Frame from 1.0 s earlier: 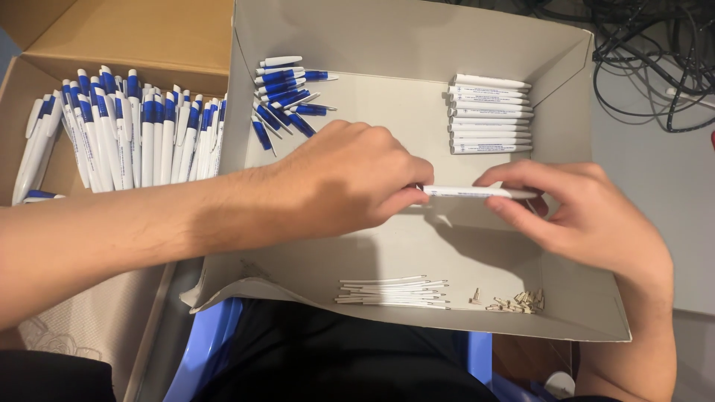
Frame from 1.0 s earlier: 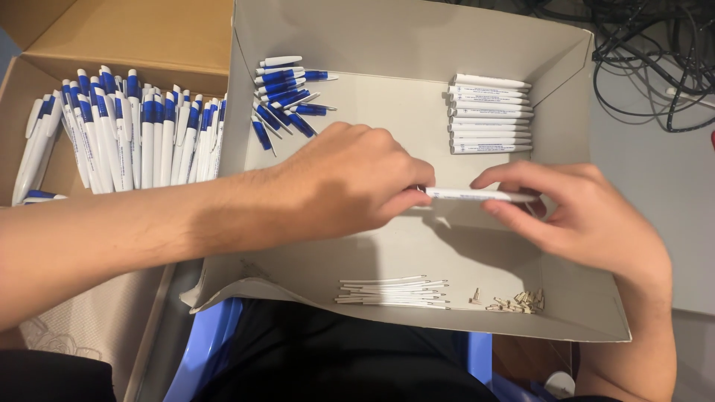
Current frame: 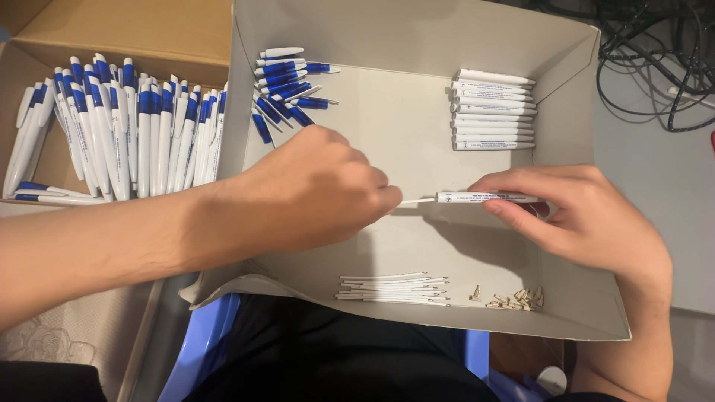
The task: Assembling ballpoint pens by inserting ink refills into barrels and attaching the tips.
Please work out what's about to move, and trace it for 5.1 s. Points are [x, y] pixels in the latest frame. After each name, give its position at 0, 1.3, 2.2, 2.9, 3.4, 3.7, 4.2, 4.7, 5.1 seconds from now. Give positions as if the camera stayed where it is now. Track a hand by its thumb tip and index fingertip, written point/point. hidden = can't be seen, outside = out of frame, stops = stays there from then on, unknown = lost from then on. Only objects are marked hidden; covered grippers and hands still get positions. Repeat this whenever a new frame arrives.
white pen barrel: [489, 198] [512, 183] [507, 189] [503, 190] [489, 196] [468, 196] [460, 212] [459, 208] [475, 199]
thin white ink refill: [430, 200] [364, 207] [390, 274] [399, 276] stops
left hand: [346, 182]/[348, 206] [255, 183]/[261, 215] [323, 231]/[324, 263] [317, 225]/[320, 271] [420, 228]/[442, 185] [420, 208]/[427, 218] [411, 225]/[416, 223] [402, 214]/[411, 221] [388, 207]/[394, 211]
right hand: [494, 205]/[476, 194] [511, 196]/[503, 182] [509, 200]/[503, 186] [507, 201]/[500, 188] [496, 208]/[480, 193] [479, 204]/[467, 192] [453, 210]/[475, 216] [451, 214]/[460, 200] [469, 206]/[463, 188]

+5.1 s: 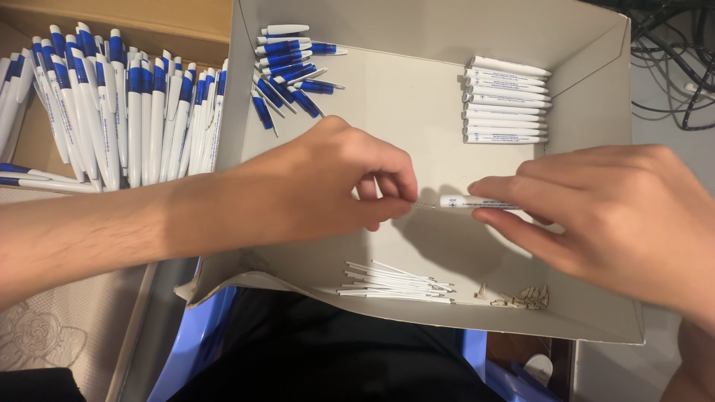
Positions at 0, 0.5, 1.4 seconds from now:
white pen barrel: [492, 202] [524, 100] [515, 115]
left hand: [400, 208]/[406, 213] [267, 166]/[273, 197] [260, 215]/[251, 234]
right hand: [485, 209]/[479, 190] [542, 112]/[520, 95] [518, 117]/[516, 108]

